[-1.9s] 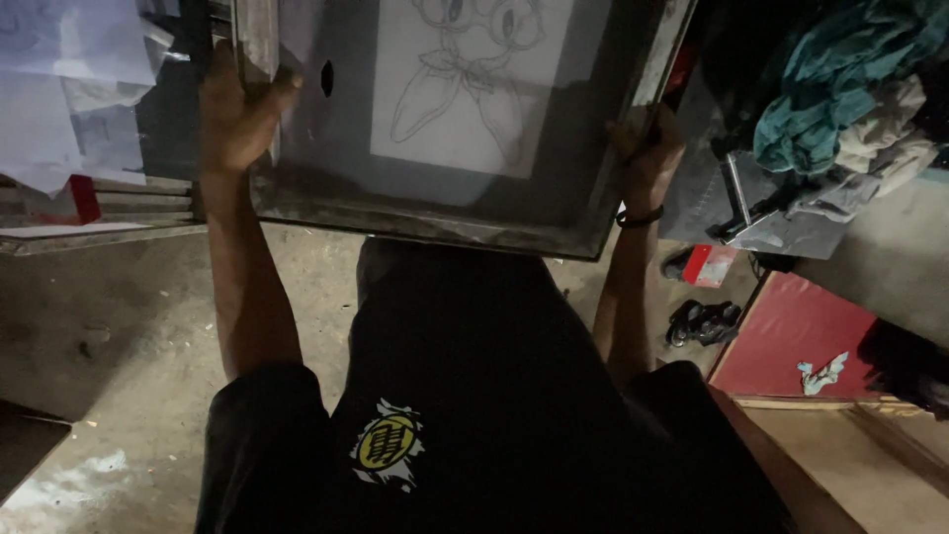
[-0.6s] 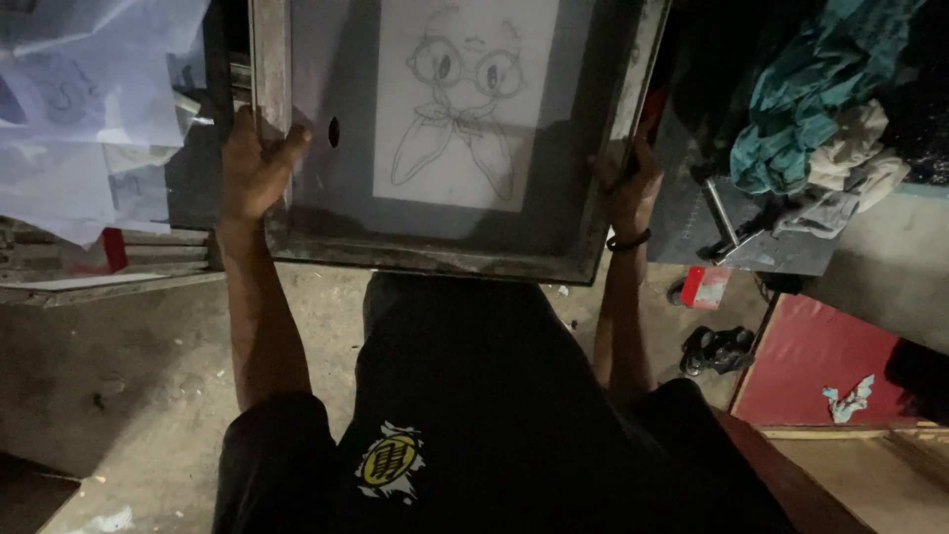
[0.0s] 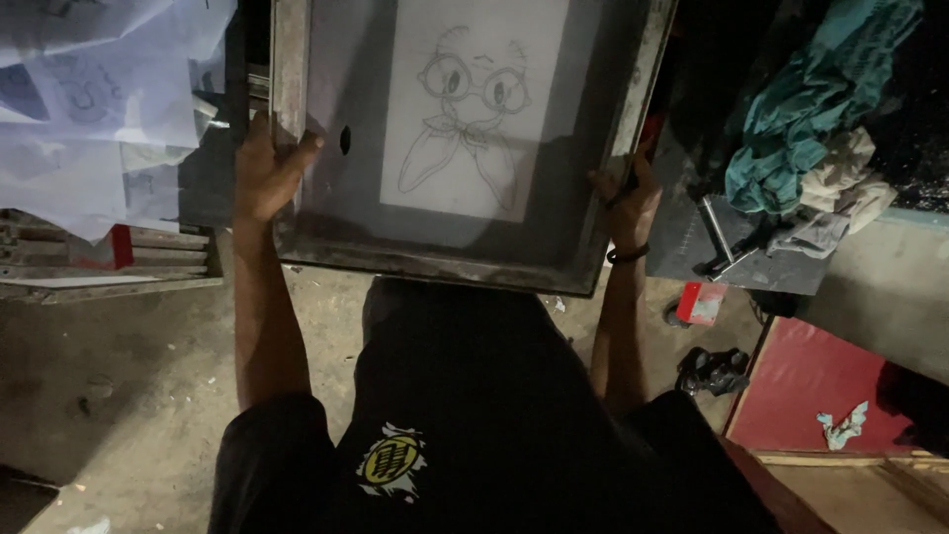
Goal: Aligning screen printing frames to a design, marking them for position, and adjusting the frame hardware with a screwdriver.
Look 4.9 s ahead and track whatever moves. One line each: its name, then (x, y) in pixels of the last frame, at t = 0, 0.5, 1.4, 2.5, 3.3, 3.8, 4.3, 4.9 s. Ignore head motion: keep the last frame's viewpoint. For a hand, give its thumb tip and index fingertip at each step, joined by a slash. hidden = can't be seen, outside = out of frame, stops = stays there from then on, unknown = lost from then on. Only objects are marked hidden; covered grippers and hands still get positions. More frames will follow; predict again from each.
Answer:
metal screen printing frame with pale mesh: (467, 96) (468, 99) (471, 94) (461, 62) (450, 58) (440, 59) stops
black marker pen: (626, 185) (625, 186) (626, 183) outside outside outside stops
left hand: (318, 130)/(289, 123) (319, 132)/(283, 109) (318, 138)/(286, 104) (429, 268)/(419, 269) (426, 257)/(418, 260) stops
right hand: (589, 172)/(614, 164) (592, 170)/(615, 158) (597, 166)/(614, 160) outside outside outside outside outside

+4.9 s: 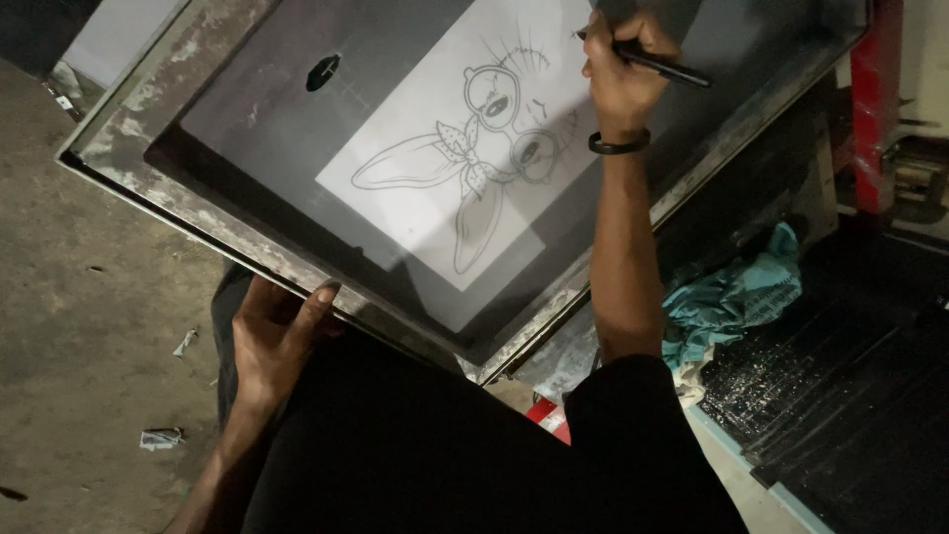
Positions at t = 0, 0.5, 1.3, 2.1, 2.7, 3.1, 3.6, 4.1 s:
metal screen printing frame with pale mesh: (485, 85) (487, 84) (488, 87) (485, 85) (486, 85) (490, 88) (486, 119) (489, 137)
black marker pen: (645, 58) (646, 59) (644, 56) (649, 53) (650, 51) (653, 52) (669, 57) (477, 266)
right hand: (594, 17)/(605, 48) (595, 16)/(605, 51) (592, 16)/(610, 47) (595, 14)/(617, 47) (595, 13)/(615, 48) (597, 16)/(620, 51) (610, 28)/(615, 57) (425, 228)/(448, 257)

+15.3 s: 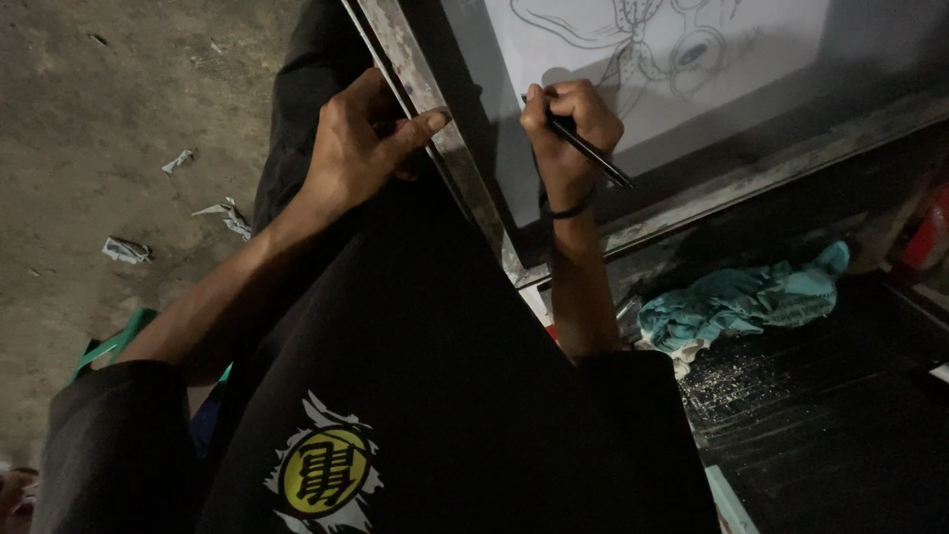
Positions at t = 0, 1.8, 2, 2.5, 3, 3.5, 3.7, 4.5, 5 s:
metal screen printing frame with pale mesh: (664, 37) (698, 36) (729, 37) (605, 322) outside (331, 473) (356, 394) (267, 335) (348, 264)
black marker pen: (580, 144) (646, 260) (647, 265) (581, 452) outside (506, 506) (490, 421) hidden hidden
right hand: (532, 90)/(548, 115) (664, 227)/(651, 229) (667, 236)/(660, 231) (609, 429)/(591, 421) outside (525, 485)/(517, 502) (502, 394)/(509, 407) (358, 288)/(373, 266) (384, 231)/(410, 224)

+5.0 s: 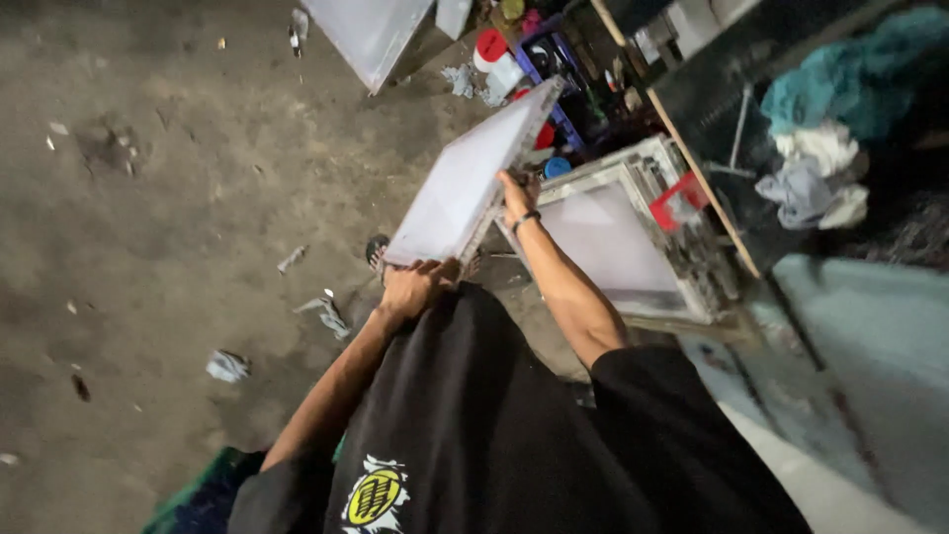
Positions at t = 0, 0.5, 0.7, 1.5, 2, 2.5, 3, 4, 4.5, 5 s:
metal screen printing frame with pale mesh: (467, 181) (519, 203) (518, 214) (563, 256) (569, 239) stops
black marker pen: hidden (562, 221) (577, 243) hidden hidden hidden (363, 70) outside outside outside
left hand: (439, 283)/(446, 257) (334, 344)/(329, 337) (305, 336)/(294, 338) (392, 278)/(378, 283) (373, 273)/(367, 285) (305, 234)/(303, 239) (220, 182)/(234, 202) outside outside outside
right hand: (491, 167)/(511, 167) (542, 222)/(561, 219) (563, 240)/(583, 237) (616, 277)/(626, 280) (610, 263)/(612, 271) (418, 122)/(424, 128) (355, 76)/(363, 71) outside outside outside

